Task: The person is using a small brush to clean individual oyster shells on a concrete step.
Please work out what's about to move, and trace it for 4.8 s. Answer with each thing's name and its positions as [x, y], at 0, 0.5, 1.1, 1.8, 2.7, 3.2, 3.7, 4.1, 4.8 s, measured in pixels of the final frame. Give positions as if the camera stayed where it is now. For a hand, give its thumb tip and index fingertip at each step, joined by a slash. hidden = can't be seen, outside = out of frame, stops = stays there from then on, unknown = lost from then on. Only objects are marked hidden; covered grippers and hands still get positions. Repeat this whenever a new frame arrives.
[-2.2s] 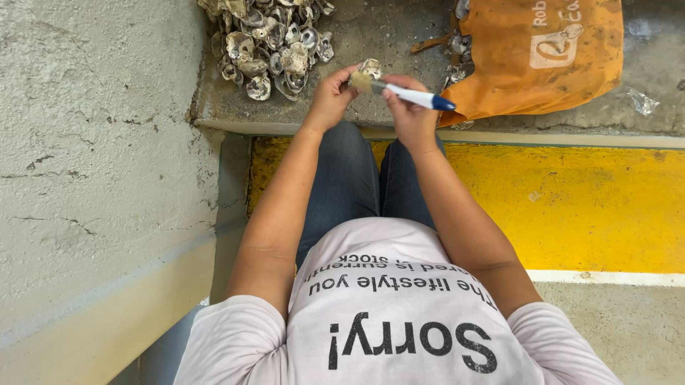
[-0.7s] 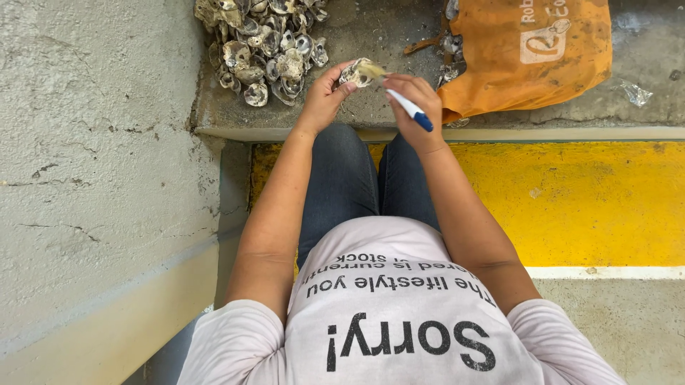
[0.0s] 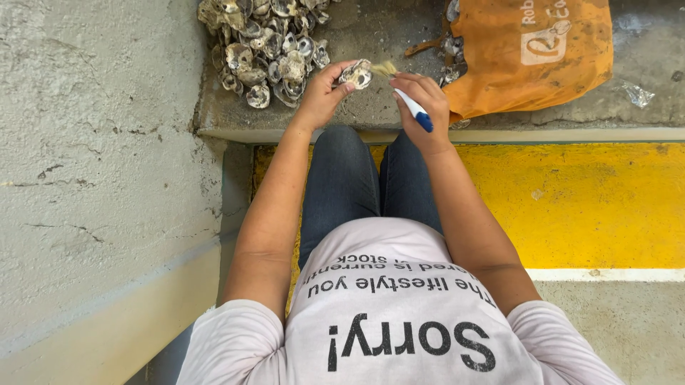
small paintbrush with white and blue handle: [405, 97] [403, 97] [426, 82] [427, 83] [398, 93] [400, 100] [406, 96] [408, 103] [411, 87]
right hand: [391, 94]/[390, 83] [387, 94]/[389, 85] [408, 74]/[413, 62] [408, 76]/[413, 64] [383, 87]/[387, 76] [386, 91]/[388, 82] [387, 92]/[388, 87] [390, 91]/[391, 82] [395, 81]/[399, 68]

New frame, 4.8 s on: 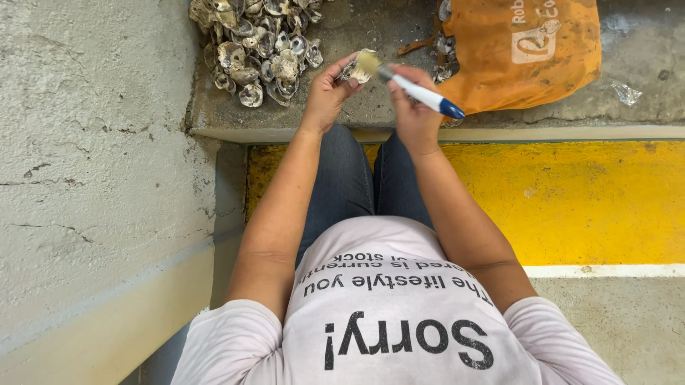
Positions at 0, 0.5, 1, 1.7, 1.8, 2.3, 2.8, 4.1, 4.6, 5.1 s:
small paintbrush with white and blue handle: [410, 88] [402, 91] [421, 85] [421, 83] [402, 86] [424, 84] [409, 83] [397, 95] [413, 86] [410, 80]
left hand: [360, 81]/[359, 54] [357, 78]/[359, 57] [354, 86]/[358, 62] [356, 80]/[340, 34] [356, 78]/[341, 34] [353, 78]/[334, 35] [359, 75]/[338, 26] [343, 71]/[345, 52] [358, 86]/[354, 48] [358, 86]/[343, 40]
right hand: [394, 82]/[398, 69] [384, 88]/[386, 79] [404, 81]/[408, 70] [405, 73]/[410, 64] [383, 85]/[387, 75] [405, 79]/[408, 69] [390, 78]/[394, 69] [380, 92]/[383, 81] [393, 79]/[397, 68] [394, 77]/[398, 67]

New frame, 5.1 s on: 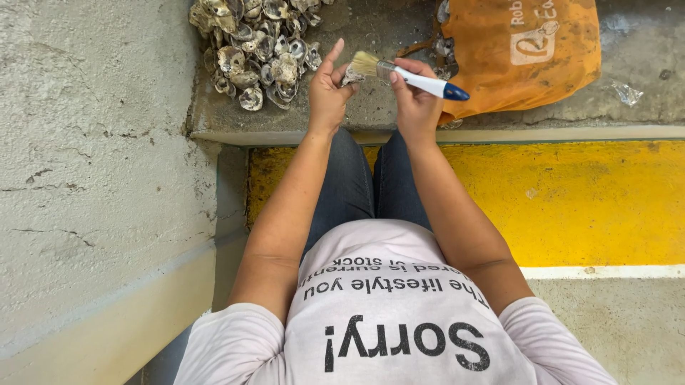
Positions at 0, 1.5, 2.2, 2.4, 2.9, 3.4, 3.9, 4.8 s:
small paintbrush with white and blue handle: [409, 78] [396, 94] [408, 87] [408, 85] [415, 80] [408, 84] [410, 82] [413, 84]
left hand: [357, 85]/[342, 39] [359, 87]/[354, 51] [354, 86]/[342, 43] [352, 85]/[342, 40] [349, 85]/[341, 50] [345, 83]/[338, 51] [347, 83]/[343, 54] [350, 77]/[334, 42]
right hand: [393, 76]/[397, 65] [381, 88]/[384, 80] [386, 84]/[387, 77] [392, 81]/[394, 70] [395, 79]/[398, 69] [394, 76]/[399, 65] [390, 75]/[394, 64] [391, 80]/[393, 71]

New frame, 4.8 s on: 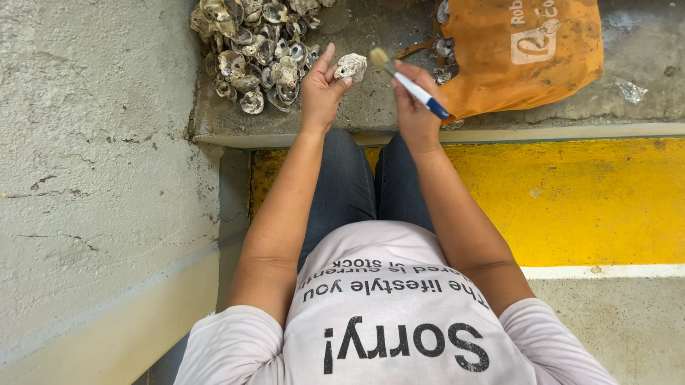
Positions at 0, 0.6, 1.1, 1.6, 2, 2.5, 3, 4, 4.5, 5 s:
oyster shell: [350, 67] [352, 66] [348, 68] [351, 70] [354, 64] [346, 70] [337, 80] [342, 75] [346, 75] [339, 71]
small paintbrush with white and blue handle: [410, 86] [398, 84] [419, 65] [394, 91] [401, 82] [407, 87] [383, 84] [404, 77] [389, 78] [406, 82]
left hand: [348, 79]/[331, 45] [351, 80]/[337, 38] [346, 84]/[330, 42] [347, 86]/[342, 59] [348, 83]/[343, 59] [331, 85]/[330, 64] [340, 94]/[334, 63] [348, 86]/[337, 67] [343, 84]/[335, 63] [337, 80]/[329, 60]
right hand: [387, 81]/[389, 72] [378, 84]/[379, 73] [403, 60]/[408, 50] [376, 90]/[378, 78] [381, 85]/[384, 74] [390, 81]/[394, 69] [370, 83]/[372, 71] [390, 73]/[394, 63] [371, 79]/[374, 67] [382, 80]/[386, 71]

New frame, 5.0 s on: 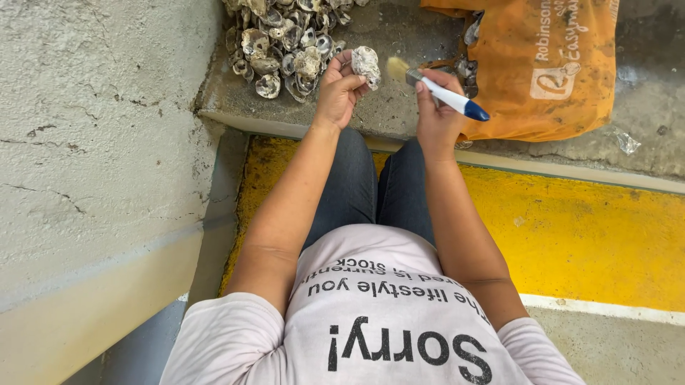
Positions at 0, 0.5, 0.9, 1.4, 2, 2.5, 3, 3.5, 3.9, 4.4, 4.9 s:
oyster shell: [365, 66] [373, 69] [377, 71] [377, 66] [370, 57] [370, 57] [372, 49] [366, 64] stops
small paintbrush with white and blue handle: [437, 91] [425, 94] [426, 87] [453, 79] [436, 73] [440, 80] [413, 81] [432, 73] [432, 75] [407, 82] [428, 86]
left hand: [362, 75]/[357, 54] [369, 74]/[370, 50] [378, 86]/[381, 64] [375, 78]/[378, 53] [371, 66]/[370, 53] [371, 64]/[368, 45] [354, 55]/[363, 49] [365, 75]/[367, 56] [374, 75]/[369, 66] [382, 70]/[343, 21] [372, 74]/[346, 18]
right hand: [413, 84]/[419, 76] [411, 87]/[417, 78] [406, 88]/[409, 78] [437, 70]/[443, 60] [413, 73]/[420, 64] [423, 73]/[430, 63] [394, 82]/[399, 71] [408, 69]/[413, 58] [418, 71]/[425, 62] [387, 79]/[391, 70] [410, 72]/[414, 63]

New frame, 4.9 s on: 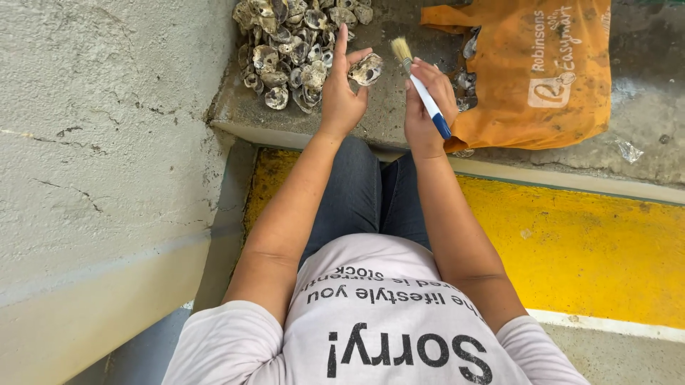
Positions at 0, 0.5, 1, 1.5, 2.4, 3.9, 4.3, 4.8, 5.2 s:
small paintbrush with white and blue handle: [422, 90] [381, 117] [400, 98] [410, 84] [409, 95] [412, 93] [426, 85] [435, 79] [420, 73]
left hand: [368, 81]/[342, 28] [368, 81]/[343, 27] [371, 80]/[338, 25] [369, 82]/[337, 28] [369, 92]/[339, 37] [373, 90]/[351, 37] [366, 80]/[366, 58] [356, 70]/[362, 66] [354, 72]/[358, 69]
right hand: [404, 77]/[407, 68] [365, 104]/[368, 97] [383, 89]/[385, 83] [397, 80]/[402, 72] [396, 87]/[400, 79] [398, 89]/[401, 80] [406, 81]/[410, 71] [419, 70]/[424, 64] [411, 68]/[416, 62]

